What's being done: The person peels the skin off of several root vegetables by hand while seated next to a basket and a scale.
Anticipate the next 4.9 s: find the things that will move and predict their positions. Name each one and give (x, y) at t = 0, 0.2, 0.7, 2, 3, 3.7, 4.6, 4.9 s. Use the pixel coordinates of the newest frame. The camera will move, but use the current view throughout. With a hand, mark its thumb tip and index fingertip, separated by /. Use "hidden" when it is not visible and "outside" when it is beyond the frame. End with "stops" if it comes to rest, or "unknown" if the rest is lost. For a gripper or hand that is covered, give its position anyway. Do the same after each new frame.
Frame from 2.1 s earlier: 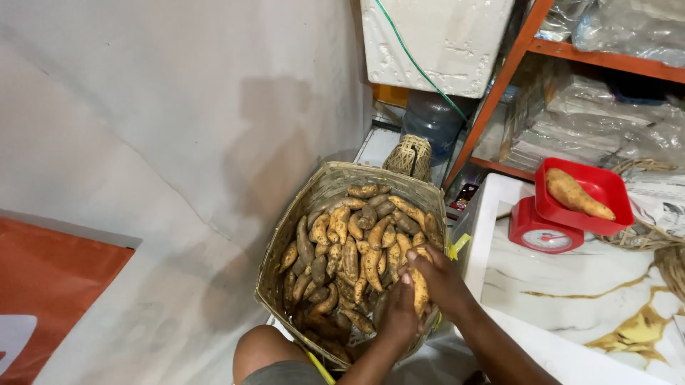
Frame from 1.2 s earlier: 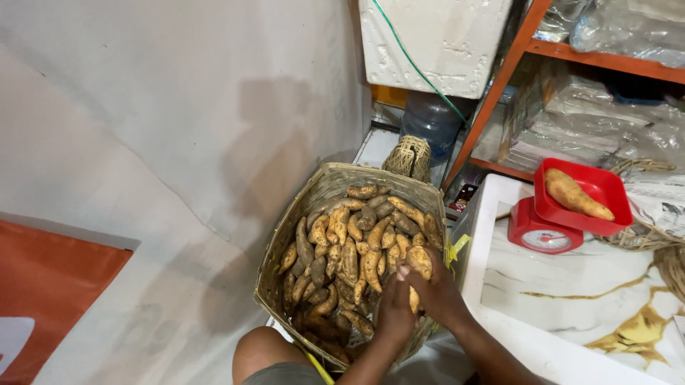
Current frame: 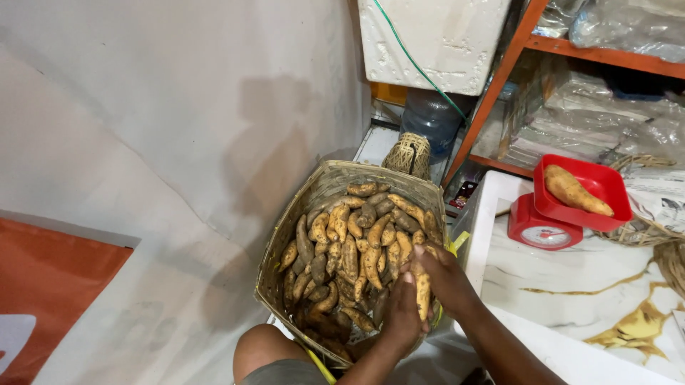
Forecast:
yellow-orange sweet potato: (422, 282) (419, 282) (416, 279) (421, 279) (426, 283) (404, 267) (404, 271) (396, 273)
left hand: (406, 273)/(424, 271) (401, 270)/(428, 285) (405, 277)/(413, 281) (414, 282)/(418, 279) (419, 283)/(423, 268) (392, 256)/(391, 260) (420, 266)/(385, 249) (385, 247)/(373, 249)
right hand: (417, 247)/(405, 262) (429, 242)/(409, 271) (411, 251)/(405, 256) (424, 240)/(410, 255) (425, 243)/(417, 257) (423, 269)/(421, 267) (404, 310)/(415, 262) (397, 306)/(408, 282)

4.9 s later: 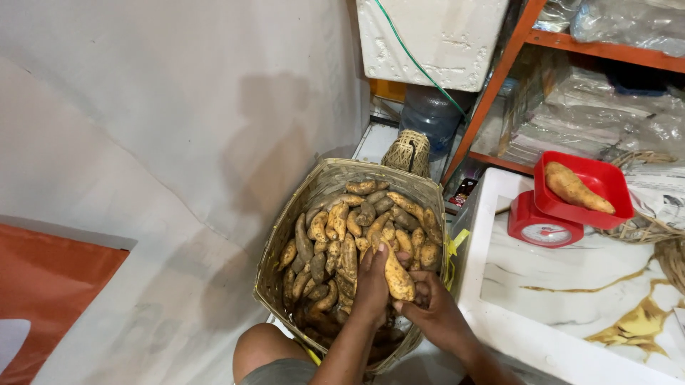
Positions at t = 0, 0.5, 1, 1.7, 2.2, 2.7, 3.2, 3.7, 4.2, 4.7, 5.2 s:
yellow-orange sweet potato: (394, 271) (401, 279) stops
left hand: (382, 245)/(371, 247) (404, 246)/(401, 249) (402, 245)/(372, 259) (424, 267)/(410, 258) (416, 253)/(411, 261) (405, 239)/(403, 256) (396, 239)/(400, 256) (391, 232)/(397, 250) (390, 233)/(396, 251) (405, 244)/(404, 255) (412, 254)/(401, 258)
right hand: (395, 304)/(406, 280) (398, 314)/(400, 301) (398, 317)/(407, 264) (406, 316)/(404, 303) (395, 307)/(410, 280) (392, 311)/(407, 274) (397, 309)/(412, 274) (399, 309)/(408, 275) stops

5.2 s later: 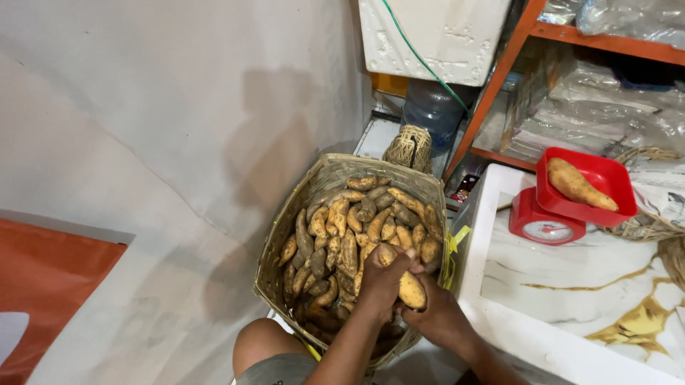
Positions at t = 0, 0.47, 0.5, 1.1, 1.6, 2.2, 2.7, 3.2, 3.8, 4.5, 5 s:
yellow-orange sweet potato: (402, 278) (407, 281) (407, 280) (408, 278) (405, 276) (410, 285) (410, 289) (411, 288) (416, 274) (391, 251) (417, 270)
left hand: (413, 251)/(402, 255) (420, 254)/(412, 261) (418, 248)/(412, 258) (411, 239)/(409, 254) (415, 250)/(394, 248) (422, 261)/(413, 260) (428, 267)/(413, 271) (422, 252)/(421, 274) (441, 289)/(431, 264) (402, 249)/(404, 241) (410, 260)/(424, 257)
right hand: (401, 309)/(408, 275) (400, 321)/(407, 288) (397, 316)/(408, 274) (403, 307)/(412, 273) (397, 311)/(414, 261) (406, 328)/(399, 292) (407, 337)/(403, 328) (411, 337)/(405, 325) (413, 313)/(409, 308) (409, 304)/(421, 306) (415, 261)/(404, 257)

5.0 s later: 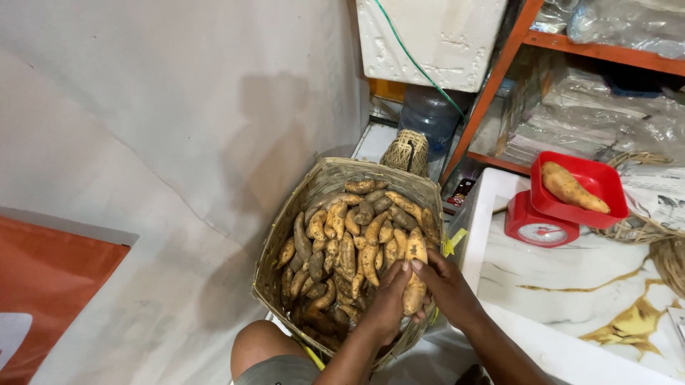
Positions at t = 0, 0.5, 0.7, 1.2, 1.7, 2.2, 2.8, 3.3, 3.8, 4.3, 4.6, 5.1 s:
yellow-orange sweet potato: (415, 272) (416, 275) (418, 276) (418, 278) (414, 262) (414, 265) (420, 271) (417, 271) (421, 277) (422, 259) (428, 282) (420, 282)
left hand: (407, 261)/(421, 258) (402, 261)/(409, 258) (408, 261)/(418, 251) (404, 264)/(430, 287) (398, 257)/(405, 254) (395, 260)/(405, 262) (401, 263)/(425, 285) (399, 259)/(429, 269) (404, 263)/(433, 284) (402, 252)/(417, 255) (412, 271)/(442, 290) (408, 267)/(431, 287)
right hand: (413, 262)/(402, 259) (403, 260)/(410, 249) (424, 231)/(397, 264) (426, 230)/(395, 244) (403, 257)/(421, 229) (400, 258)/(413, 237) (426, 229)/(406, 249) (413, 232)/(405, 257) (432, 227)/(412, 248) (410, 244)/(412, 226) (428, 224)/(414, 242) (413, 240)/(403, 255)

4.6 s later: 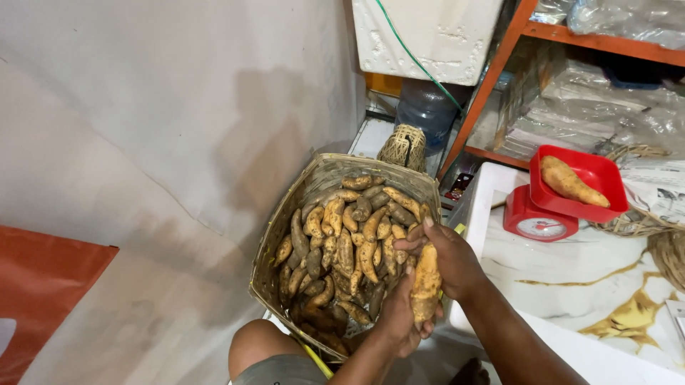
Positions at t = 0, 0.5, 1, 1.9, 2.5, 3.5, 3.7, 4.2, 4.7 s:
yellow-orange sweet potato: (426, 280) (418, 280) (416, 273) (415, 272) (413, 278) (415, 273) (406, 275) (415, 277) (413, 274)
left hand: (409, 269)/(440, 288) (406, 265)/(429, 284) (408, 271)/(414, 266) (393, 266)/(405, 259) (403, 276)/(412, 258) (433, 293)/(416, 278) (418, 291)/(404, 269) (425, 292)/(414, 268) (419, 293)/(409, 276)
right hand: (426, 221)/(412, 239) (410, 237)/(401, 253) (410, 235)/(403, 249) (403, 261)/(387, 260) (405, 238)/(403, 244) (430, 221)/(402, 257) (398, 256)/(414, 271) (418, 227)/(398, 256) (425, 224)/(397, 252)

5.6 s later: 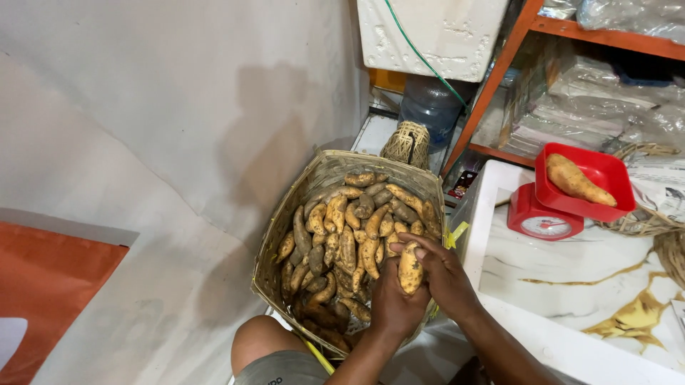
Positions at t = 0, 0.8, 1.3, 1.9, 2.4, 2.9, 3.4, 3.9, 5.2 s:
yellow-orange sweet potato: (410, 269) (410, 272) (407, 269) (404, 266) (412, 269) (403, 258) (400, 256) (403, 258) (419, 273)
left hand: (424, 281)/(412, 269) (422, 284)/(400, 254) (421, 282)/(400, 258) (420, 277)/(395, 256) (400, 260)/(417, 272) (386, 251)/(391, 245) (384, 249)/(393, 260) (386, 250)/(397, 267) (404, 260)/(413, 250)
right hand: (419, 249)/(398, 233) (420, 252)/(394, 250) (413, 230)/(403, 246) (422, 234)/(420, 254) (412, 255)/(409, 234) (404, 262)/(414, 237) (400, 270)/(412, 237) (403, 271)/(416, 243) (416, 239)/(410, 249)

